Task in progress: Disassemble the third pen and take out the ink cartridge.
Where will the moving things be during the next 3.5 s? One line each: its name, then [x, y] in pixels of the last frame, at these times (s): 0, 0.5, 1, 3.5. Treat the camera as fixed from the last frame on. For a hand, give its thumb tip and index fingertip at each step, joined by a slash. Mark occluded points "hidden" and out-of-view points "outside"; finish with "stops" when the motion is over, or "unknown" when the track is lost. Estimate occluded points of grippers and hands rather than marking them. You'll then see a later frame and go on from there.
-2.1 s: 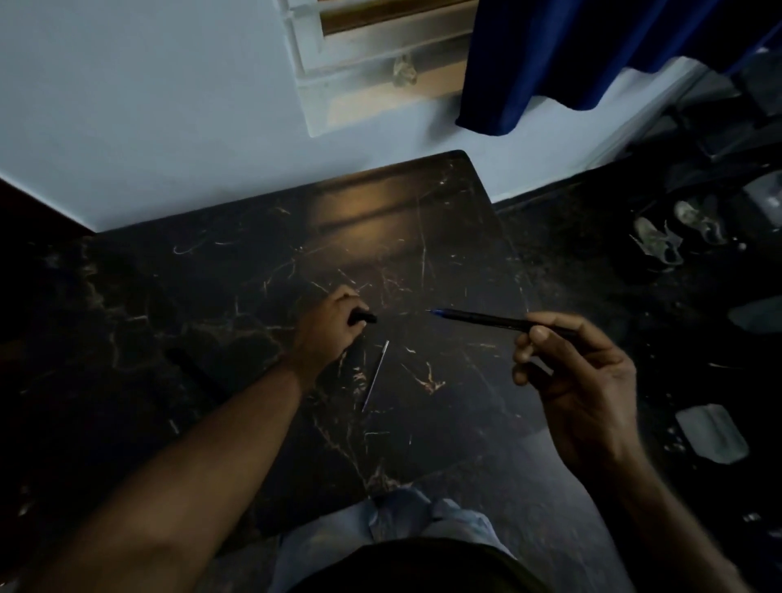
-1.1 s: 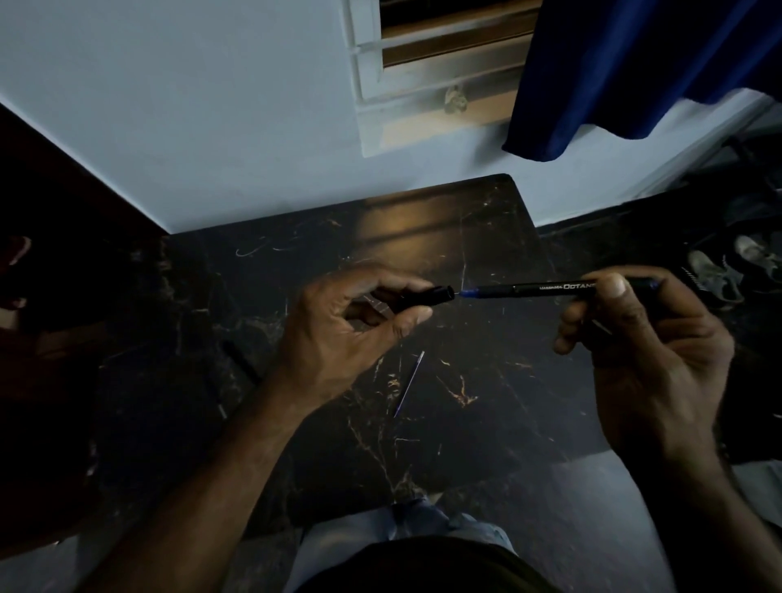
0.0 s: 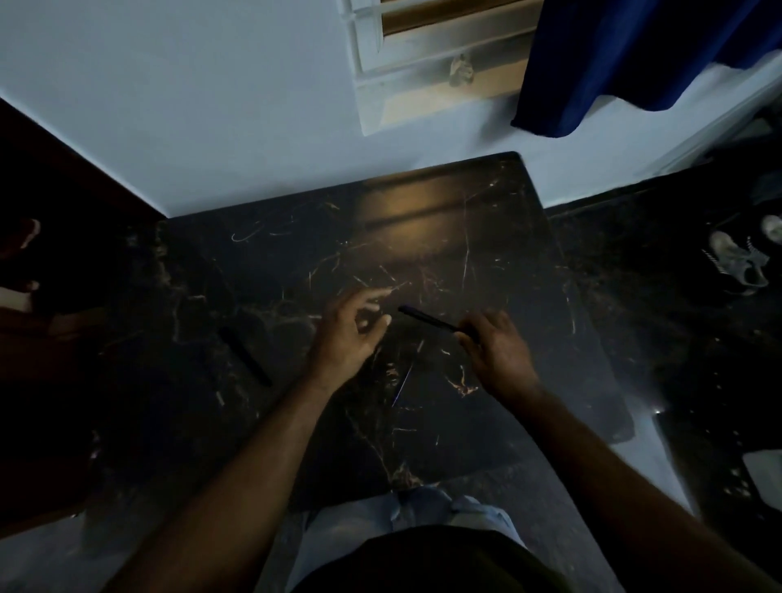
black pen barrel: [249, 361] [249, 361] [249, 361] [242, 290]
black pen cap: [229, 336] [229, 336] [229, 336] [223, 320]
left hand: [386, 319]/[388, 294] [332, 414]/[338, 402] [221, 395]/[224, 383] [187, 333]/[181, 316]
right hand: [461, 335]/[466, 332] [461, 352]/[468, 344] [431, 354]/[443, 342] [217, 279]/[214, 299]

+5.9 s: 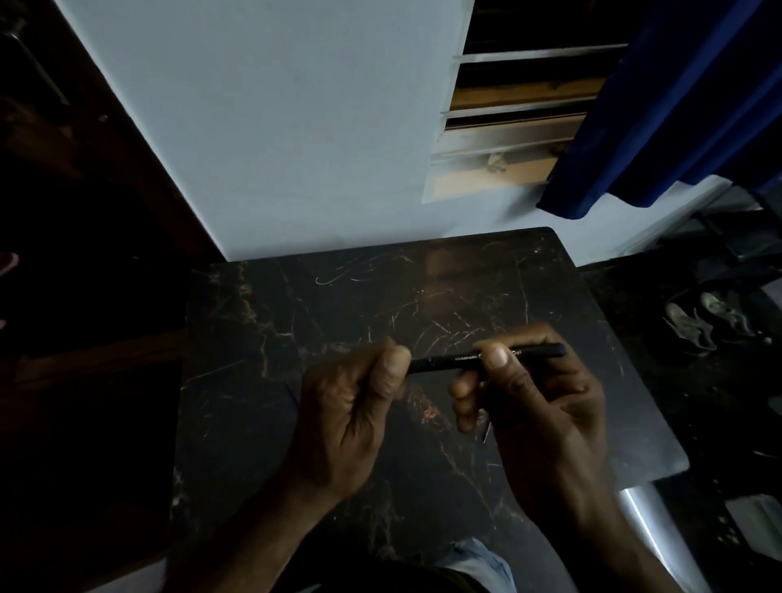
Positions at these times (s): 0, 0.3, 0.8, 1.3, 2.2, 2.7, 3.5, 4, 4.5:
black pen barrel: [501, 356] [510, 361] [503, 372] [479, 366] [513, 323] [557, 303] [542, 287] [538, 281] [526, 274]
black and blue pen grip section: [419, 364] [415, 358] [411, 369] [396, 360] [425, 322] [447, 306] [463, 289] [448, 267] [361, 274]
blue ink cartridge: hidden hidden hidden hidden hidden [493, 304] [498, 291] [493, 273] [485, 266]
left hand: [398, 338]/[399, 399] [375, 329]/[403, 365] [422, 377]/[414, 353] [382, 338]/[383, 374] [420, 288]/[423, 339] [474, 296]/[477, 284] [477, 281]/[486, 264] [463, 262]/[448, 249] [372, 275]/[373, 266]
right hand: [494, 349]/[482, 358] [513, 350]/[496, 354] [501, 375]/[486, 369] [478, 368]/[463, 360] [514, 321]/[495, 321] [561, 299]/[535, 297] [539, 279]/[522, 287] [535, 272]/[523, 276] [528, 265]/[510, 272]

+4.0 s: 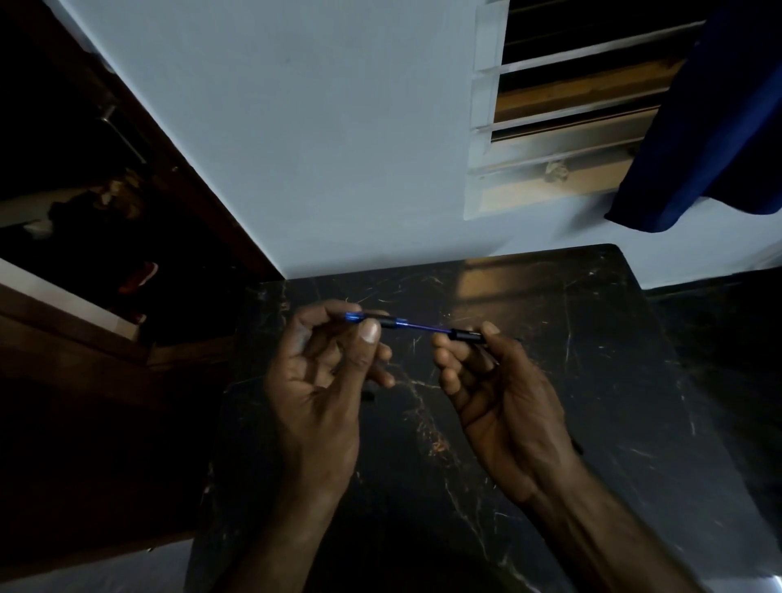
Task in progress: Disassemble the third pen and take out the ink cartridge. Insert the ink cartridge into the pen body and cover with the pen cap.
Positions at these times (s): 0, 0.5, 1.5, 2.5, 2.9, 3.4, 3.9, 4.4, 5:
black pen barrel: [479, 339] [474, 327] [486, 361] [477, 384] [474, 387] [467, 381] [443, 382] [473, 377] [478, 381]
black and blue pen grip section: [375, 320] [304, 318] [341, 411] [330, 408] [334, 405] stops
blue ink cartridge: [428, 328] [425, 314] [432, 360] [419, 384] [415, 388] [402, 378] [355, 384] [322, 388] [370, 425]
left hand: [365, 323]/[355, 308] [291, 329]/[292, 320] [346, 415]/[340, 410] [334, 418]/[327, 411] [339, 414]/[330, 411] [376, 396]/[371, 378] [373, 400]/[374, 389] [300, 378]/[309, 384] [365, 448]/[363, 441]
right hand: [480, 327]/[458, 333] [481, 317]/[453, 325] [489, 351]/[472, 364] [479, 371]/[466, 394] [474, 373]/[459, 393] [467, 369]/[447, 388] [442, 373]/[417, 379] [473, 368]/[446, 376] [479, 369]/[455, 385]

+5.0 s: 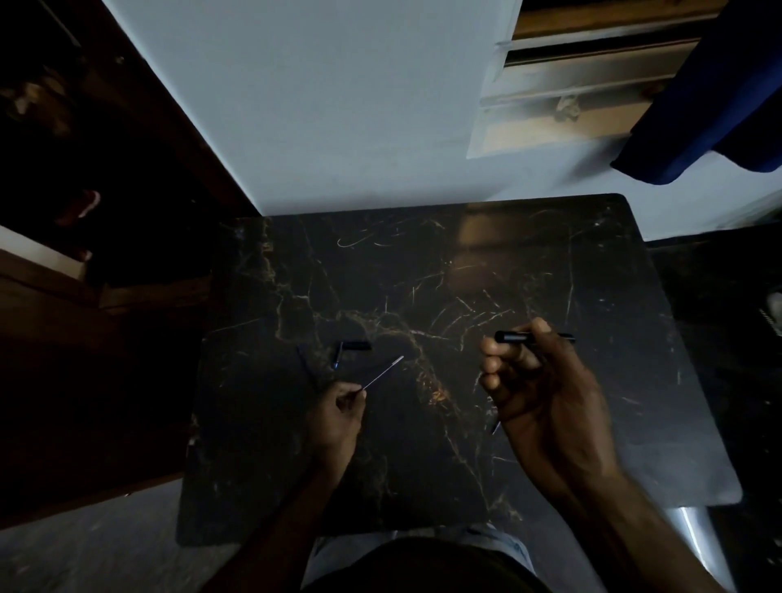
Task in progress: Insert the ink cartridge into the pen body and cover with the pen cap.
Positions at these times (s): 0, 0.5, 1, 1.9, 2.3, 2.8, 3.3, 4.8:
black pen barrel: [533, 337] [541, 342] [542, 350] [569, 360] [562, 312] [516, 316] [445, 329] [474, 423]
black and blue pen grip section: [337, 355] [337, 355] [337, 355] [337, 355] hidden hidden hidden [301, 344]
blue ink cartridge: [307, 369] [307, 369] [307, 369] [313, 336] [368, 290] [349, 293] [354, 311] [400, 399]
left hand: [364, 398]/[362, 392] [363, 396]/[359, 389] [301, 382]/[293, 387] [313, 316]/[318, 326] [366, 277]/[373, 286] [360, 282]/[360, 290] [330, 288]/[394, 283] [310, 344]/[310, 330]
right hand: [531, 324]/[507, 343] [538, 327]/[520, 350] [544, 335]/[529, 366] [566, 350]/[541, 358] [573, 315]/[518, 298] [516, 316]/[474, 307] [440, 323]/[410, 330] [476, 414]/[449, 415]

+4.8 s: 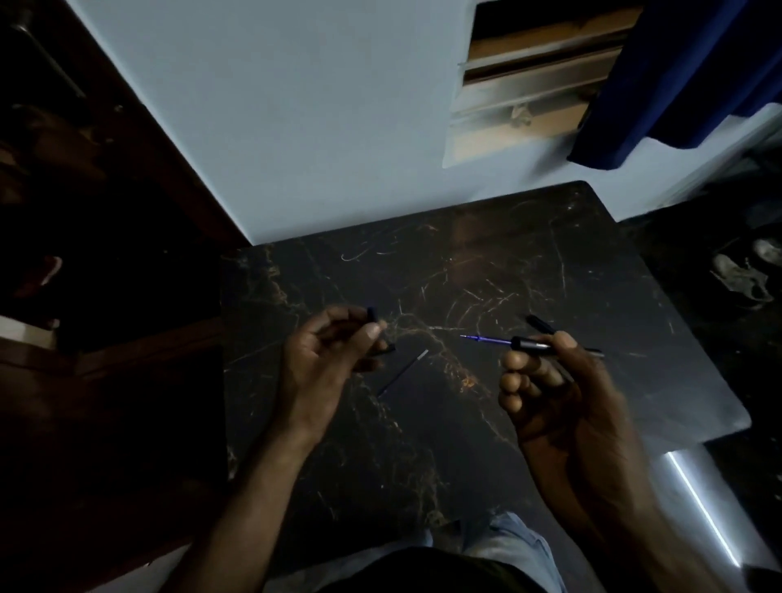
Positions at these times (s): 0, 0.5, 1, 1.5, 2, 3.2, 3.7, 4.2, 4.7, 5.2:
black pen barrel: [555, 350] [556, 310] [598, 317] [609, 307] [610, 297] [661, 308] [601, 283] [490, 297] [493, 328] [544, 373]
black and blue pen grip section: [373, 322] [408, 322] [450, 322] [499, 315] [546, 265] [594, 315] [532, 289] [411, 313] [429, 331] [476, 372]
blue ink cartridge: [489, 340] [467, 309] [508, 319] hidden hidden hidden hidden hidden hidden hidden
left hand: [375, 324]/[369, 315] [390, 329]/[394, 313] [436, 327]/[441, 313] [496, 317]/[502, 308] [563, 271]/[573, 258] [596, 311]/[599, 301] [530, 288]/[524, 278] [410, 311]/[421, 296] [401, 310]/[430, 312] [378, 354]/[380, 342]
right hand: [554, 342]/[530, 349] [550, 302]/[514, 314] [594, 311]/[561, 321] [606, 297]/[564, 303] [617, 292]/[586, 322] [704, 305]/[645, 297] [616, 281]/[607, 284] [504, 293]/[499, 305] [512, 314]/[500, 342] [553, 374]/[543, 375]

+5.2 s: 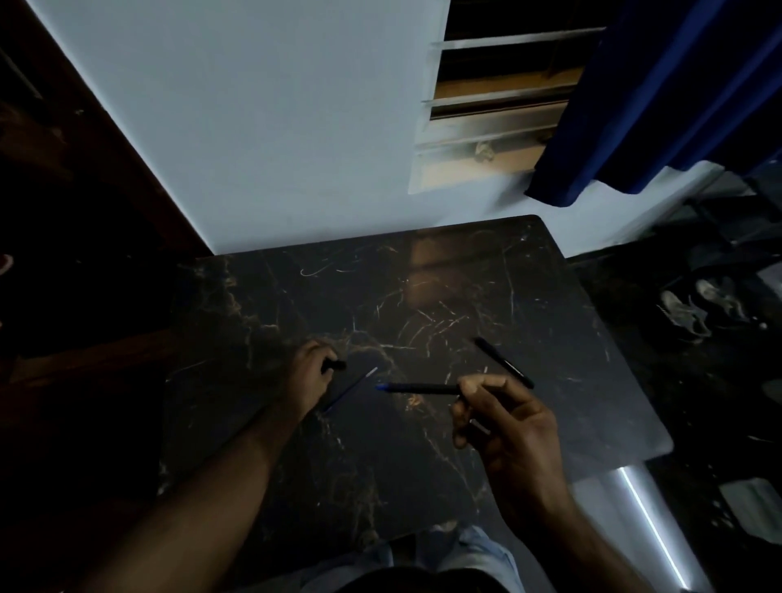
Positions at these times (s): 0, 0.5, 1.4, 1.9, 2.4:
black pen barrel: [458, 390] [482, 283] [446, 294] [357, 315] [327, 363]
black pen cap: [334, 364] [353, 316] [350, 322] [323, 349] [309, 388]
black and blue pen grip section: [397, 388] [405, 290] [387, 314] hidden hidden
left hand: [327, 369]/[330, 358] [359, 333]/[351, 307] [361, 334]/[363, 302] [340, 361]/[336, 344] [316, 392]/[310, 391]
right hand: [465, 391]/[458, 392] [507, 277]/[491, 272] [471, 282]/[457, 290] [398, 304]/[397, 295] [395, 385]/[394, 366]

